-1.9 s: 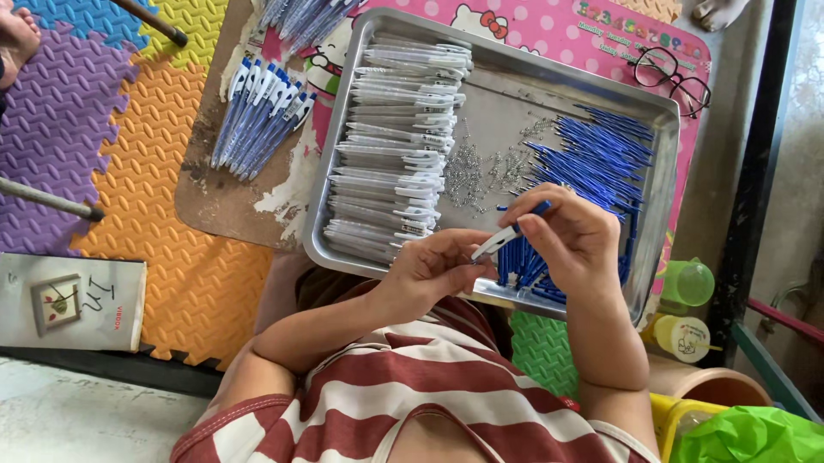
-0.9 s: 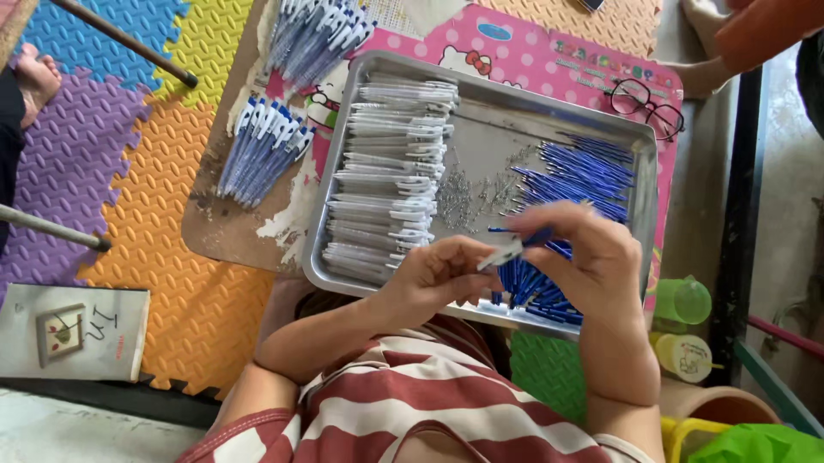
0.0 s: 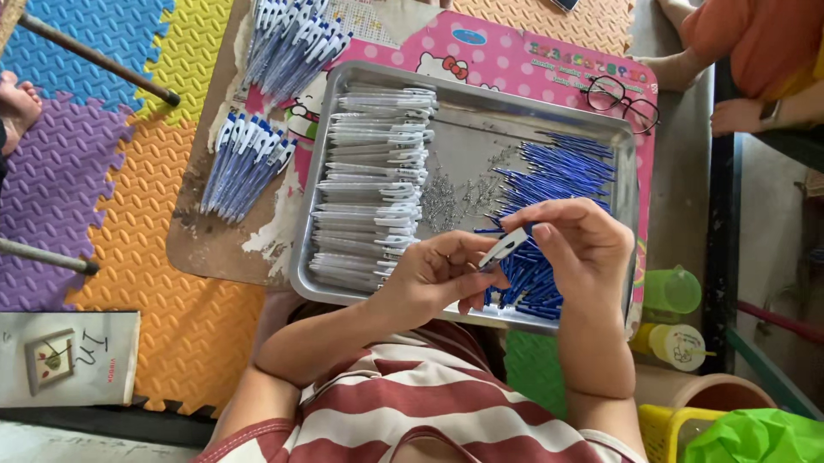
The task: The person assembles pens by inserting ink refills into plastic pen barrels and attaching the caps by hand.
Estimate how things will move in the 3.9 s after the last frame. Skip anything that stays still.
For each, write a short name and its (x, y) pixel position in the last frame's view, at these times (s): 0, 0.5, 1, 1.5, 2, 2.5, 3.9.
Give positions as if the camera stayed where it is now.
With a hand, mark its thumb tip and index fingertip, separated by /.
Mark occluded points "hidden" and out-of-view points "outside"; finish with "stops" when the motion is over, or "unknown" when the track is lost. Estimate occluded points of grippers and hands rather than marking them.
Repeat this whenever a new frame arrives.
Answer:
white and blue retractable pen: (498, 251) (504, 255) (496, 248) (490, 253) (475, 275) (477, 281) (490, 294)
left hand: (490, 283)/(503, 245) (494, 287)/(507, 250) (490, 277)/(503, 241) (478, 270)/(488, 258) (461, 275)/(473, 260) (477, 293)/(490, 275) (474, 303)/(486, 290)
right hand: (532, 229)/(530, 221) (538, 236)/(535, 230) (508, 259)/(522, 220) (470, 253)/(477, 226) (539, 269)/(480, 291) (511, 271)/(478, 297) (482, 286)/(478, 271)

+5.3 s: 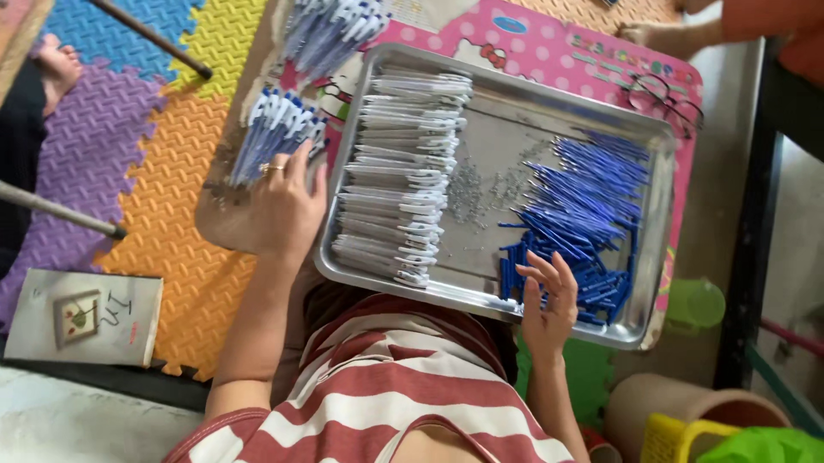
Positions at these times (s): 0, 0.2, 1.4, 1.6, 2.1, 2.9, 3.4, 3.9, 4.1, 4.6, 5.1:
small metal spring: hidden hidden hidden hidden hidden hidden hidden hidden hidden (511, 250) (431, 254)
left hand: (322, 170)/(310, 143) (427, 186)/(438, 171) (490, 187)/(495, 189) (488, 189)/(492, 192) (487, 194)/(495, 193) (488, 204)/(493, 190) (478, 195)/(485, 193) (485, 185)/(500, 187) (482, 189)/(492, 186) (497, 257)/(507, 244) (424, 257)/(425, 247)
right hand: (531, 281)/(558, 255) (529, 279)/(547, 254) (561, 250)/(559, 236) (564, 242)/(566, 234) (579, 247)/(583, 244) (575, 256)/(575, 242) (574, 259)/(577, 239) (570, 258)/(571, 240) (568, 259)/(569, 241) (556, 268)/(560, 256) (583, 228)/(581, 216)

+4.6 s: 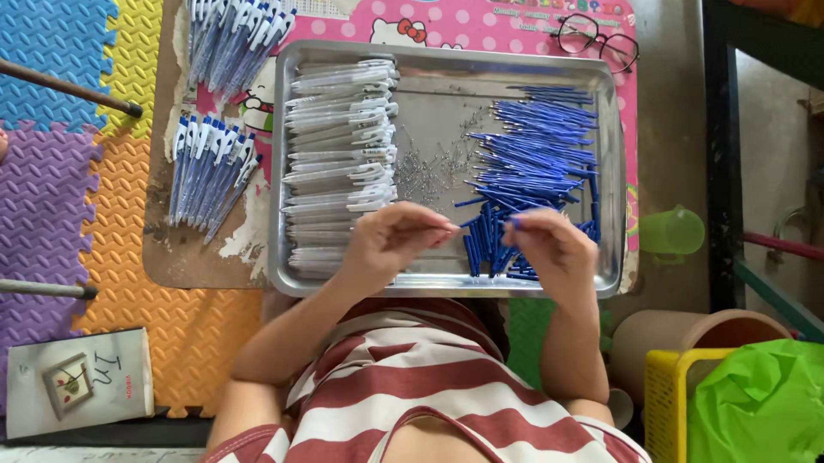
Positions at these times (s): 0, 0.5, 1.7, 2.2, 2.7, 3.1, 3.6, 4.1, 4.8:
clear pen barrel with white clip: hidden hidden hidden hidden hidden hidden hidden (369, 160) (386, 224)
blue ink refill: hidden hidden (561, 180) (525, 262) (494, 262) (459, 247) (484, 241) (500, 223) (483, 226)
small metal spring: (456, 229) (383, 249) (393, 254) (429, 251) (425, 257) (438, 256) (451, 240) (462, 227) hidden
left hand: (444, 238)/(450, 223) (377, 253)/(375, 243) (385, 256)/(385, 248) (419, 259)/(412, 254) (419, 265)/(414, 259) (436, 263)/(435, 259) (356, 128)/(363, 123) (362, 165)/(380, 158) (379, 224)/(403, 215)
right hand: (511, 234)/(511, 222) (538, 185)/(533, 174) (552, 179)/(546, 169) (550, 275)/(513, 262) (511, 270)/(486, 263) (472, 242)/(451, 240) (500, 236)/(487, 229) (522, 223)/(503, 212) (495, 231)/(478, 225)

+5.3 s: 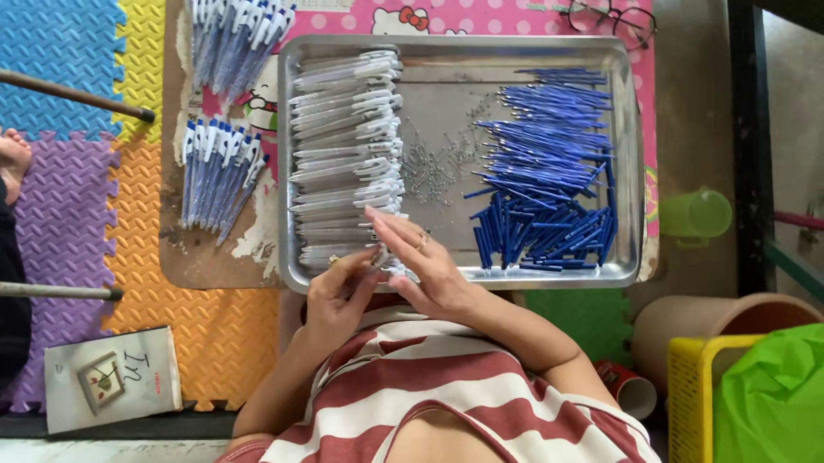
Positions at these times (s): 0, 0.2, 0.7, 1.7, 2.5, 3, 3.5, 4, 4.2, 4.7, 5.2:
clear pen barrel with white clip: (373, 258) (375, 254) (376, 259) (433, 242) (457, 244) (451, 238) (450, 238) (460, 237) (456, 240) (466, 242) (468, 233)
blue pen plunger cap: hidden hidden (513, 228) (485, 243) (498, 206) (478, 201) (474, 205) (481, 205) hidden hidden hidden
left hand: (381, 278)/(379, 250) (366, 268)/(375, 240) (374, 273)/(375, 244) (450, 255)/(447, 225) (452, 262)/(465, 232) (446, 265)/(458, 231) (447, 266)/(456, 233) (456, 265)/(465, 233) (455, 265)/(463, 233) (463, 269)/(472, 235) (459, 262)/(470, 243)
right hand: (390, 282)/(373, 222) (465, 211)/(456, 197) (499, 223)/(514, 224) (492, 245)/(485, 236) (495, 212)/(486, 203) (489, 220)/(481, 176) (486, 217)/(470, 198) (488, 198)/(480, 195) (484, 208)/(473, 203) (494, 209)/(485, 199) (444, 242)/(431, 202)

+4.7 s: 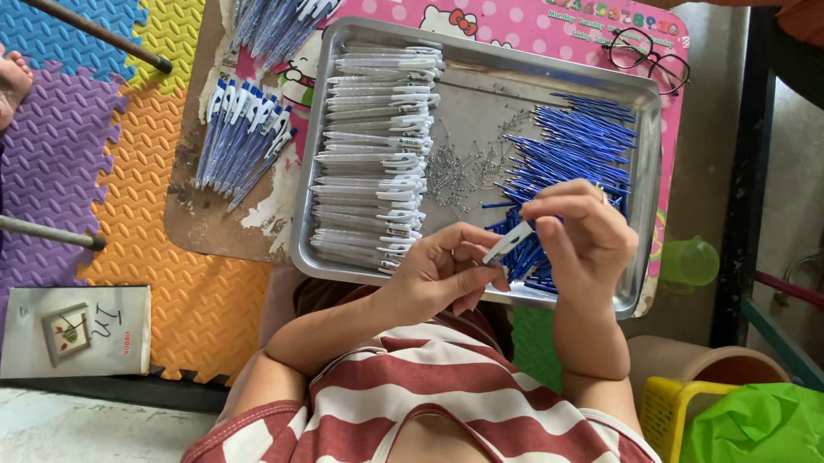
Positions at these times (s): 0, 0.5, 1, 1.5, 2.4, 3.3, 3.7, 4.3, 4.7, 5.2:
clear pen barrel with white clip: (501, 248) (499, 240) (492, 258) (485, 265) outside outside outside outside outside outside
left hand: (491, 275)/(506, 242) (481, 267)/(495, 250) (476, 265)/(492, 237) (473, 276)/(482, 271) outside outside outside (453, 159)/(455, 159) (455, 135)/(456, 140) (455, 141)/(468, 135)
right hand: (539, 220)/(528, 209) (479, 244)/(474, 203) (557, 238)/(482, 274) (455, 279)/(466, 237) (545, 250)/(561, 222) (536, 249)/(544, 222) (509, 263)/(509, 243) (507, 259)/(518, 238) (514, 253)/(511, 239) (545, 205)/(551, 201)

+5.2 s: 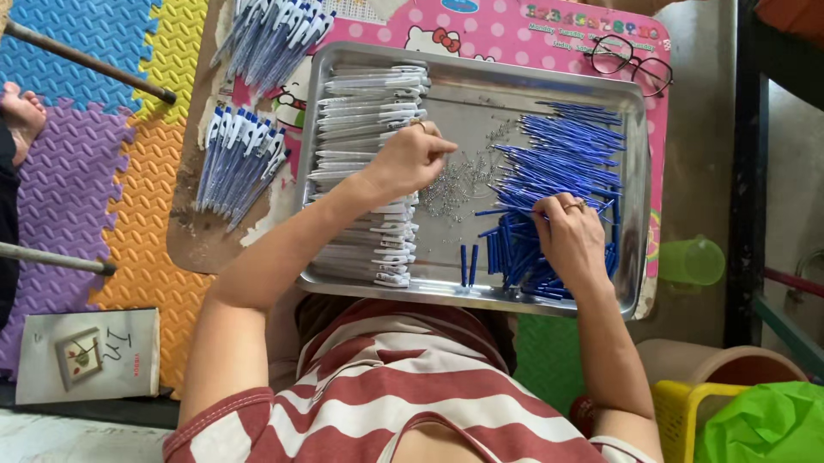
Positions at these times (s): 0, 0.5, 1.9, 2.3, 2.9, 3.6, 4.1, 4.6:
clear pen barrel with white clip: hidden hidden hidden hidden (401, 183) (408, 221) (401, 279) (352, 256)
blue ink refill: hidden (555, 231) (485, 243) (526, 240) (555, 242) (509, 248) (432, 267) hidden
small metal spring: hidden (437, 199) (459, 247) hidden hidden hidden hidden hidden
left hand: (441, 159)/(454, 152) (437, 213)/(437, 197) (446, 253)/(449, 251) (402, 173)/(412, 166) (401, 191)/(424, 176) (409, 227)/(434, 217) (408, 291)/(414, 264) (361, 258)/(343, 224)
right hand: (534, 216)/(539, 212) (541, 242)/(539, 235) (500, 238)/(478, 235) (544, 242)/(535, 232) (568, 248)/(548, 233) (513, 251)/(495, 245) (427, 270)/(427, 245) (534, 230)/(532, 220)

